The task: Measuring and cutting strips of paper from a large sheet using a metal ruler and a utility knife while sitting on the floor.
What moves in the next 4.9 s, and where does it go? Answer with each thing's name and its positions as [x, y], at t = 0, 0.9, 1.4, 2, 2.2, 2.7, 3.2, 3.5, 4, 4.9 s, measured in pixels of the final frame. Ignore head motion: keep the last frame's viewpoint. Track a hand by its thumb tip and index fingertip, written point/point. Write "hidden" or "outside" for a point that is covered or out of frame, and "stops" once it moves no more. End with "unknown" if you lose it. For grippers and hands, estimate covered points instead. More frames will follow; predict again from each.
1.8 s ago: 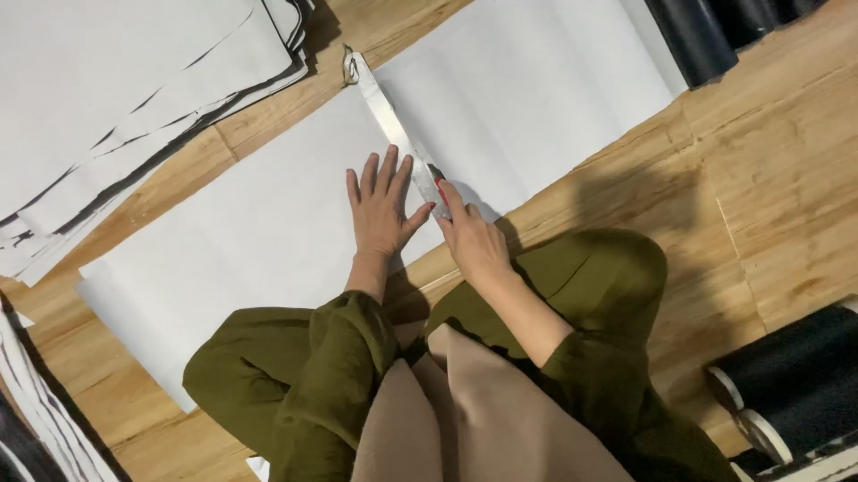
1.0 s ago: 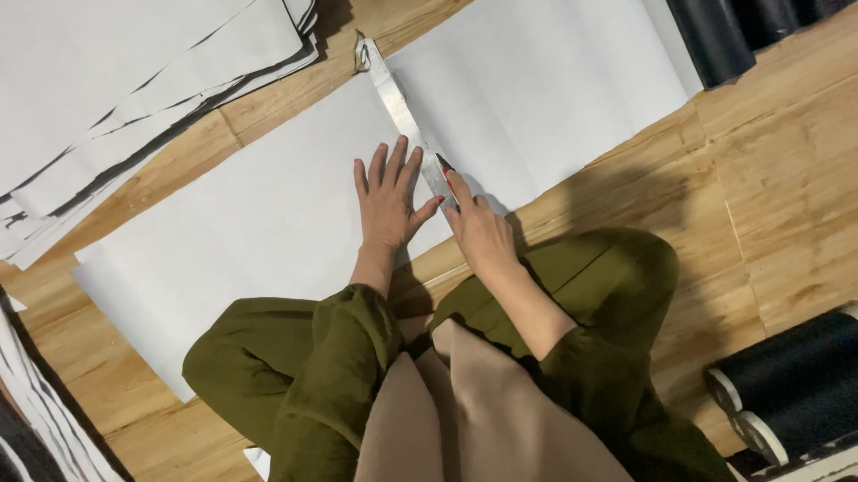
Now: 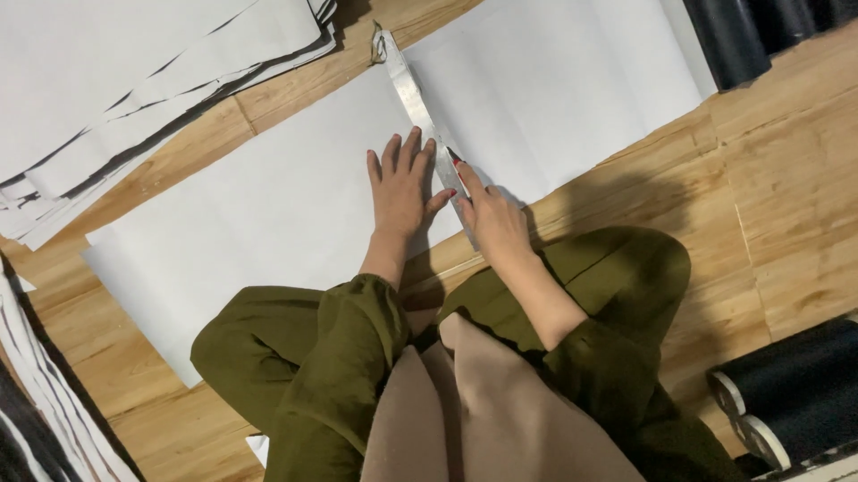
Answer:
red utility knife: [463, 175] [481, 210] [464, 180] [463, 176] [477, 203] [483, 204] [486, 182] [478, 186] [464, 174] [464, 175]
right hand: [460, 202]/[459, 167] [481, 237]/[478, 203] [465, 203]/[459, 168] [463, 201]/[459, 169] [478, 233]/[472, 197] [483, 231]/[479, 195] [479, 197]/[480, 156] [474, 207]/[472, 169] [463, 203]/[462, 167] [466, 204]/[462, 171]

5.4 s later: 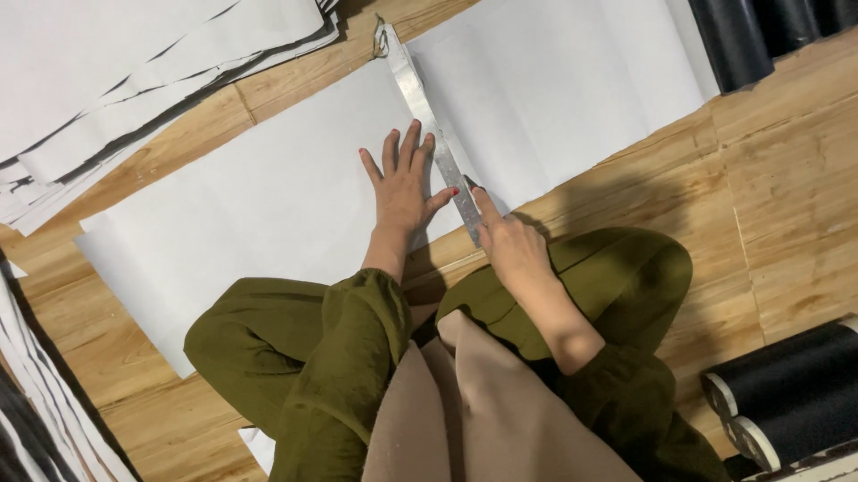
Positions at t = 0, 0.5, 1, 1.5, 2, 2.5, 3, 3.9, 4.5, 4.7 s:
red utility knife: [480, 199] [463, 162] [461, 161] [461, 162] [473, 189] [485, 201] [465, 170] [505, 176] [550, 91] [550, 91]
left hand: [460, 187]/[430, 137] [459, 190]/[430, 136] [460, 191]/[429, 137] [460, 189]/[428, 138] [460, 188]/[428, 138] [460, 188]/[429, 139] [460, 189]/[428, 138] [458, 189]/[430, 140] [353, 129]/[302, 78] [345, 134]/[306, 95]
right hand: [479, 229]/[476, 193] [462, 190]/[456, 156] [457, 191]/[456, 156] [457, 191]/[455, 156] [474, 220]/[468, 185] [485, 230]/[479, 196] [464, 197]/[460, 163] [497, 203]/[502, 157] [480, 116]/[499, 65] [459, 134]/[477, 83]

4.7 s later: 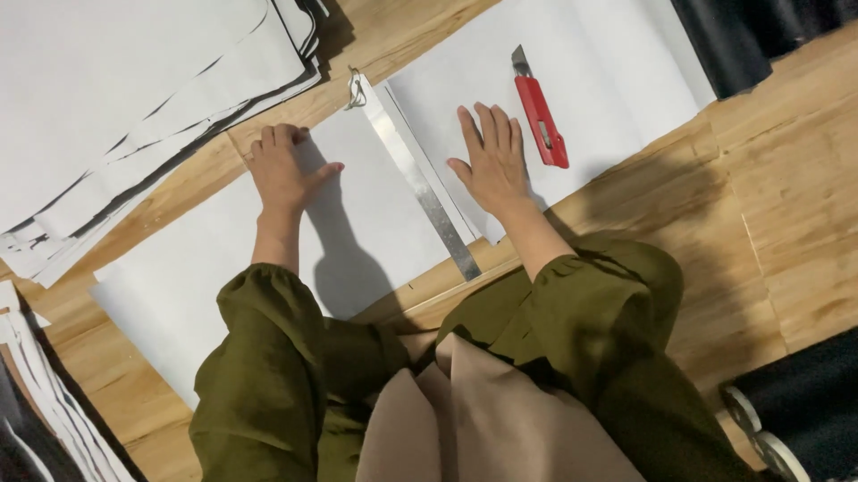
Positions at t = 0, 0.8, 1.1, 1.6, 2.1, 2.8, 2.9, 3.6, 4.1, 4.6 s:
white paper strip: [273, 254] [271, 258] [268, 258] [270, 257] [271, 257] [278, 246] [273, 245] [271, 234] [274, 241] [274, 245]
left hand: [338, 169]/[298, 135] [301, 168]/[288, 163] [300, 173]/[288, 169] [288, 185]/[274, 182] [287, 188]/[275, 186] [230, 242]/[199, 226] [199, 271]/[157, 258] [178, 320]/[169, 337] [189, 327]/[190, 334] [194, 337]/[196, 338]
right hand: [450, 161]/[463, 111] [449, 158]/[462, 110] [450, 159]/[463, 111] [434, 165]/[464, 103] [433, 167]/[465, 105] [436, 163]/[468, 96] [439, 170]/[467, 102] [486, 235]/[494, 159] [484, 217]/[497, 162] [481, 246]/[496, 170]

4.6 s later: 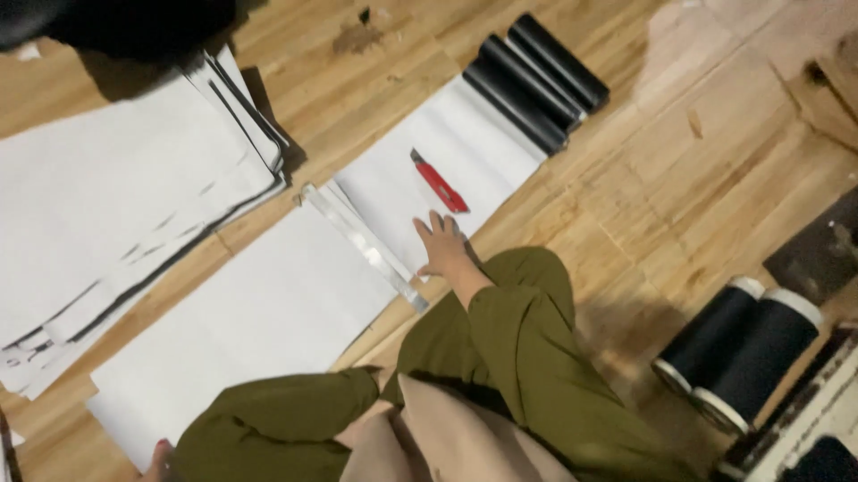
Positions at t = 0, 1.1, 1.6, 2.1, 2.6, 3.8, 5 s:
left hand: [171, 422]/[171, 430] [139, 421]/[145, 449] unknown
right hand: [419, 276]/[416, 218] [379, 224]/[390, 188] [429, 269]/[426, 242] [431, 265]/[431, 239] [404, 232]/[410, 213] [387, 231]/[389, 193] [379, 221]/[384, 187]

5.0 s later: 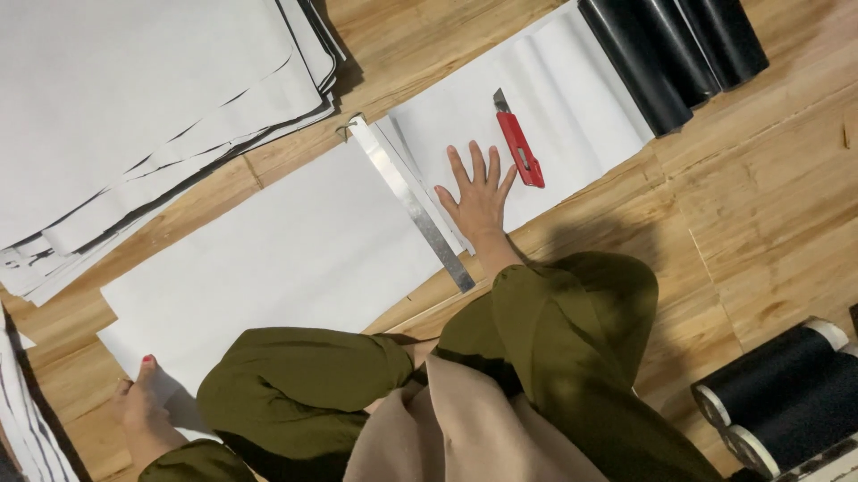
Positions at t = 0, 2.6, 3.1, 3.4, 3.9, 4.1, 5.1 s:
white paper strip: [275, 269] [264, 252] [282, 267] [284, 273] [280, 271] [275, 268] [270, 267]
left hand: [153, 360]/[153, 376] [153, 347]/[157, 368] [145, 359]/[148, 384] [147, 363]/[142, 379] [145, 364]/[140, 381] [135, 353]/[121, 371] [439, 262]/[403, 225]
right hand: [436, 186]/[451, 147] [471, 221]/[473, 192] [430, 176]/[441, 141] [431, 175]/[442, 140] [428, 174]/[440, 138] [436, 182]/[444, 145] [454, 262]/[456, 257]

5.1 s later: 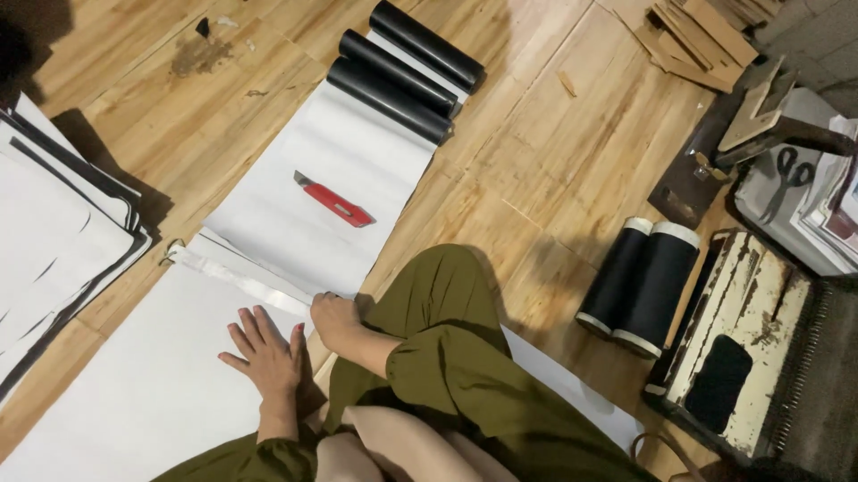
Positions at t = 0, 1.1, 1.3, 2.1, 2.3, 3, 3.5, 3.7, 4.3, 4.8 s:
red utility knife: [335, 201] [335, 201] [335, 201] [277, 268] [276, 290] [278, 283] [281, 284] [279, 285] [296, 296] [318, 309]
metal ruler: [249, 287] [249, 287] [249, 287] [265, 278] stops
left hand: [300, 326]/[256, 309] [293, 307]/[263, 287] [297, 302]/[270, 278] stops
right hand: [328, 319]/[327, 314] [327, 315]/[327, 302] [323, 252]/[327, 239] [288, 293]/[290, 271] [294, 315]/[277, 289] [297, 306]/[282, 281] [299, 307]/[282, 284] [296, 307]/[280, 283] [314, 316]/[297, 293] [333, 325]/[320, 307]

